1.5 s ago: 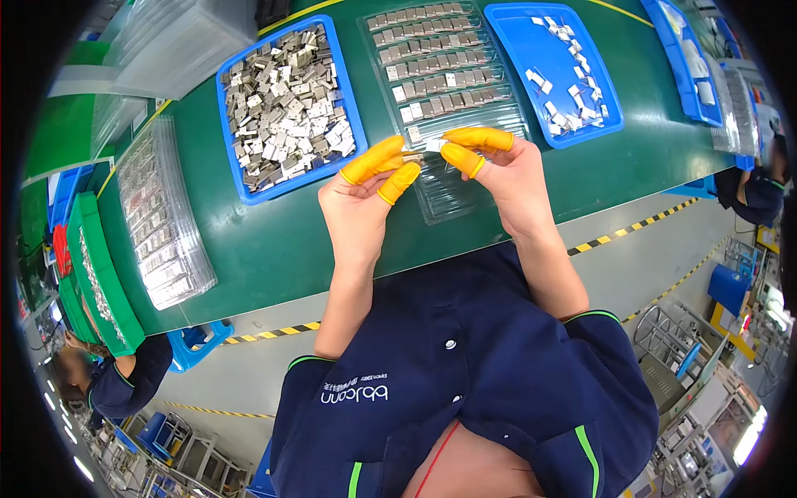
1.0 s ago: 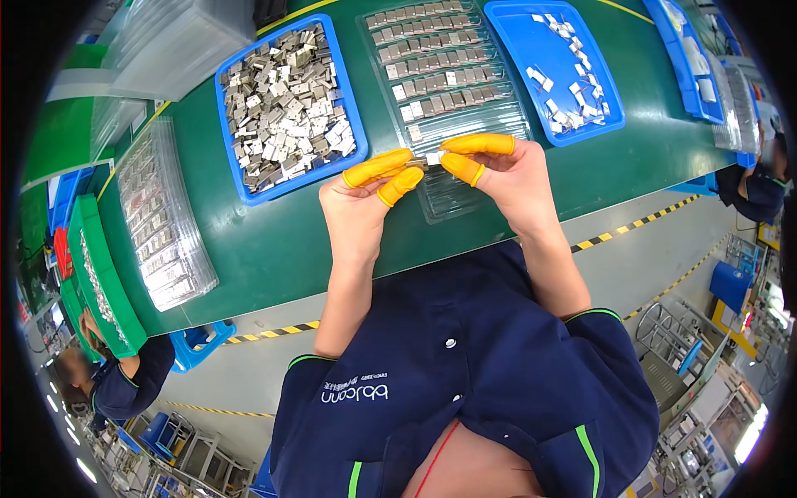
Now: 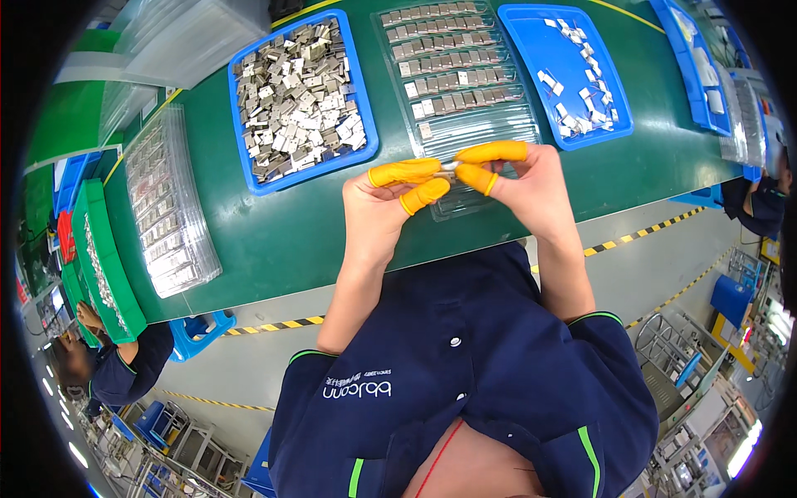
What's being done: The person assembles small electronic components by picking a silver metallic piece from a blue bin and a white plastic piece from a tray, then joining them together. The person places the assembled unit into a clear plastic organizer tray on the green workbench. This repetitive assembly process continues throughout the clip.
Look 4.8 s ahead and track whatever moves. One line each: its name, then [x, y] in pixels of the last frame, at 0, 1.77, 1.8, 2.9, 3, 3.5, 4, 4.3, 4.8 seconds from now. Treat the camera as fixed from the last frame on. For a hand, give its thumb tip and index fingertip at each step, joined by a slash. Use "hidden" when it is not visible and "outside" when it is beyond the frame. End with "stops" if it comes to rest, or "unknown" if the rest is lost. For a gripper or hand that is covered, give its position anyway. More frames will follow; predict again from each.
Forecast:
silver metal shell: [442, 172] [448, 128] [443, 128] [433, 119] stops
silver metal shell: hidden hidden hidden hidden hidden [348, 134] [431, 137] [450, 150] [464, 191]
white plastic insert with wires: hidden hidden hidden [558, 88] [562, 90] [588, 88] [467, 143] [463, 147] [475, 193]
left hand: [436, 189]/[431, 163] [461, 206]/[457, 185] [467, 216]/[465, 196] [352, 149]/[342, 134] [350, 148]/[336, 138] [344, 141]/[327, 135] [426, 151]/[418, 127] [441, 164]/[436, 140] [449, 192]/[453, 175]
right hand: [467, 174]/[463, 154] [465, 138]/[463, 125] [464, 133]/[463, 119] [566, 99]/[571, 87] [565, 97]/[571, 87] [592, 101]/[595, 84] [479, 154]/[474, 132] [479, 157]/[475, 140] [480, 202]/[473, 172]

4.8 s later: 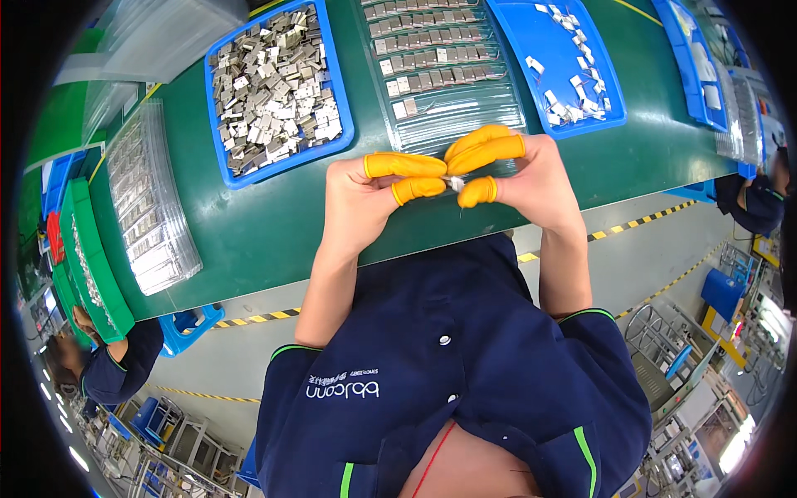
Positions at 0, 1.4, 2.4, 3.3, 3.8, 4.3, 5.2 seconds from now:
silver metal shell: [446, 181] [424, 104] stops
silver metal shell: hidden hidden [419, 122] [427, 138] [420, 129] [429, 156] [427, 153]
white plastic insert with wires: hidden hidden [432, 117] [427, 116] [434, 124] [441, 155] hidden
left hand: [429, 182]/[433, 165] [317, 127]/[296, 117] [410, 138]/[405, 113] [427, 150]/[420, 125] [410, 142]/[413, 129] [421, 167]/[427, 154] [420, 166]/[426, 155]
right hand: [461, 193]/[454, 161] [550, 74]/[554, 55] [443, 133]/[445, 106] [445, 124]/[439, 98] [455, 134]/[454, 109] [460, 156]/[452, 133] [438, 160]/[435, 143]

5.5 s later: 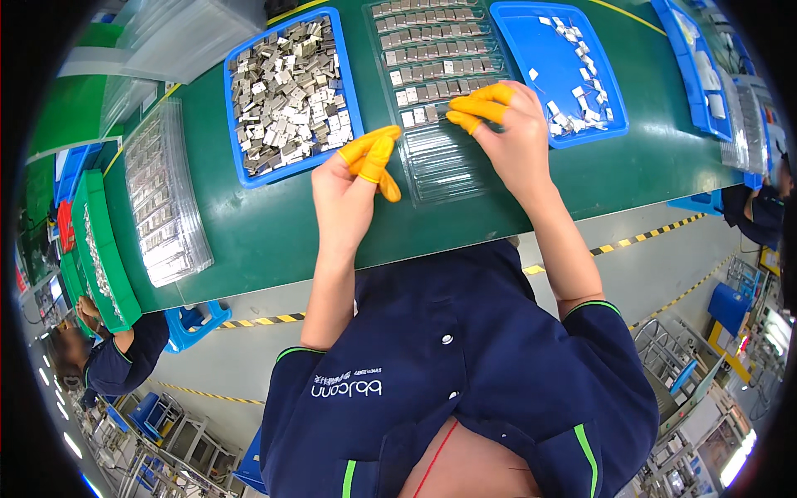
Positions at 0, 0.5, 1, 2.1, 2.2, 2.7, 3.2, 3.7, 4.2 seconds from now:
silver metal shell: hidden hidden hidden [412, 140] [416, 138] [422, 139] [434, 154] [452, 171] [442, 144]
white plastic insert with wires: hidden hidden [535, 83] [455, 124] [443, 131] [434, 135] [446, 155] [462, 172] hidden
left hand: [388, 147]/[394, 133] [311, 151]/[307, 138] [319, 121]/[297, 113] [415, 151]/[405, 126] [409, 146]/[401, 125] [405, 148]/[406, 128] [421, 166]/[418, 145] [436, 173]/[436, 153] [433, 156]/[430, 134]
right hand: [464, 119]/[462, 103] [527, 74]/[528, 60] [553, 94]/[556, 88] [452, 163]/[443, 136] [458, 151]/[457, 125] [452, 145]/[453, 119] [460, 159]/[455, 137] [466, 179]/[458, 160] [450, 155]/[450, 141]

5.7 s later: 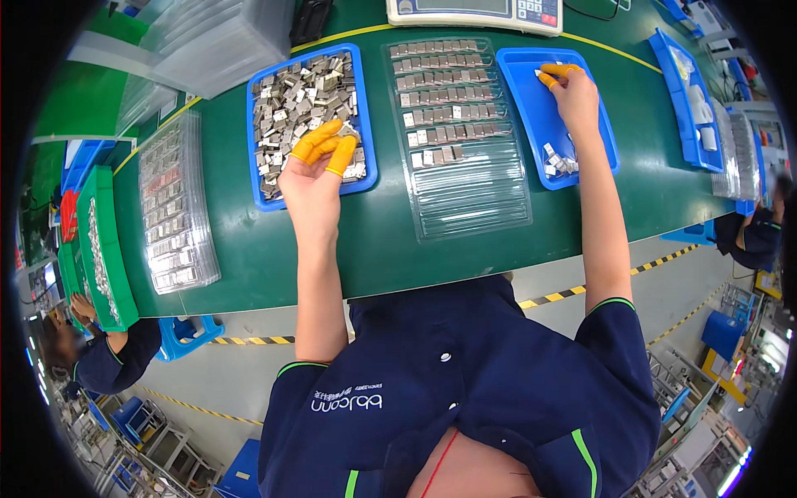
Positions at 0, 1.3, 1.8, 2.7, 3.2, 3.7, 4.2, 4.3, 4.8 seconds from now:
silver metal shell: [346, 129] [435, 175] [456, 225] [455, 192] [466, 152] stops
white plastic insert with wires: [539, 73] [444, 173] [463, 225] hidden hidden hidden hidden hidden hidden
pile of white plastic inserts: [560, 162] [560, 162] [560, 162] [560, 162] [560, 162] [578, 137] [567, 139] [568, 134] [554, 135]
left hand: [348, 144]/[338, 124] [427, 187]/[425, 166] [445, 228]/[448, 212] [443, 203]/[440, 184] [394, 206]/[389, 189] [304, 186]/[298, 171] [305, 175]/[298, 159] [302, 175]/[296, 159] [306, 164]/[304, 146]
right hand: [550, 82]/[556, 78] [459, 178]/[459, 160] [464, 231]/[457, 214] [469, 204]/[466, 187] [483, 164]/[480, 152] [557, 159]/[566, 146] [562, 140]/[575, 124] [570, 145]/[592, 132] [561, 99]/[576, 80]

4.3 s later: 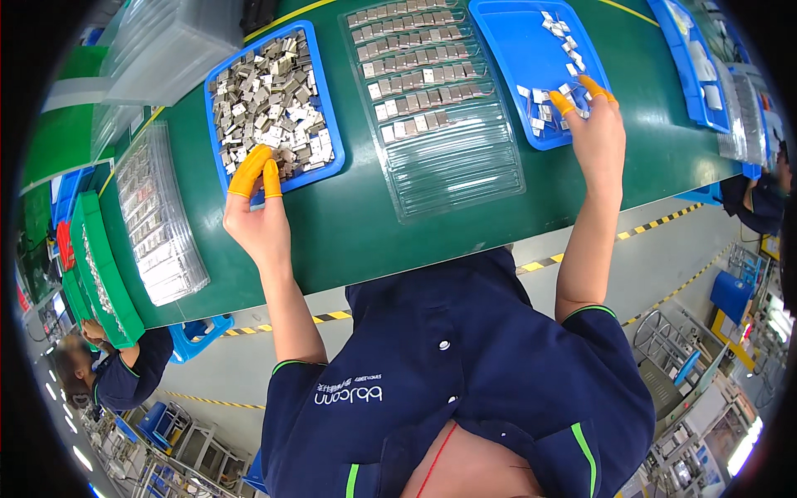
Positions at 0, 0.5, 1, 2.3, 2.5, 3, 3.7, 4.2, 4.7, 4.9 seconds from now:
silver metal shell: hidden hidden hidden hidden hidden hidden hidden hidden [296, 120] [383, 133]
white plastic insert with wires: hidden hidden hidden [535, 91] [560, 82] [560, 94] [563, 97] [564, 104] [555, 105] [458, 136]
pile of white plastic inserts: [560, 91] [545, 92] [538, 94] [526, 76] stops
left hand: [269, 168]/[261, 152] [272, 156]/[267, 138] [270, 153]/[261, 138] [259, 154]/[245, 141] [275, 144]/[257, 132] [286, 135]/[262, 123] [291, 127]/[271, 127] [308, 145]/[287, 147] [295, 134]/[276, 132] [379, 149]/[379, 136]
right hand: [564, 103]/[587, 88] [549, 53]/[565, 31] [529, 42]/[522, 20] [545, 94]/[551, 83] [569, 86]/[573, 79] [566, 98]/[572, 81] [568, 104]/[575, 91] [571, 111]/[577, 99] [559, 118]/[565, 103] [473, 148]/[474, 121]

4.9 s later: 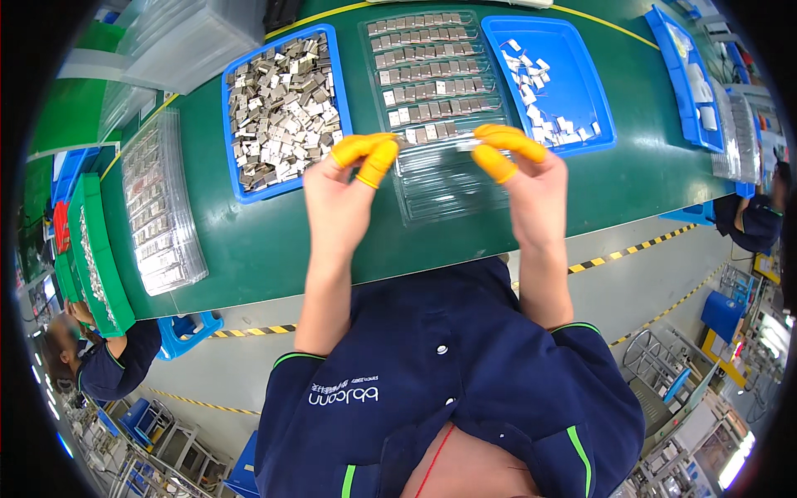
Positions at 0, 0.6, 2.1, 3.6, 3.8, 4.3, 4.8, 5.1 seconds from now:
silver metal shell: [396, 137] [416, 158] [461, 126] stops
white plastic insert with wires: [467, 144] [425, 157] hidden hidden hidden hidden hidden hidden
silver metal shell: hidden hidden hidden [412, 141] [445, 158] [453, 175] [459, 193] [447, 184]
white plastic insert with wires: hidden hidden hidden [466, 141] [462, 147] [464, 174] [467, 193] hidden
left hand: [391, 152]/[392, 140] [409, 174]/[407, 157] [361, 185]/[356, 166] [397, 148]/[397, 132] [429, 158]/[435, 148] [441, 176]/[442, 161] [445, 190]/[449, 178] [435, 182]/[438, 170]
right hand: [481, 156]/[483, 132] [436, 171]/[434, 151] [490, 130]/[490, 115] [482, 150]/[477, 128] [480, 154]/[473, 134] [480, 178]/[472, 157] [469, 191]/[456, 179] [457, 185]/[450, 176]

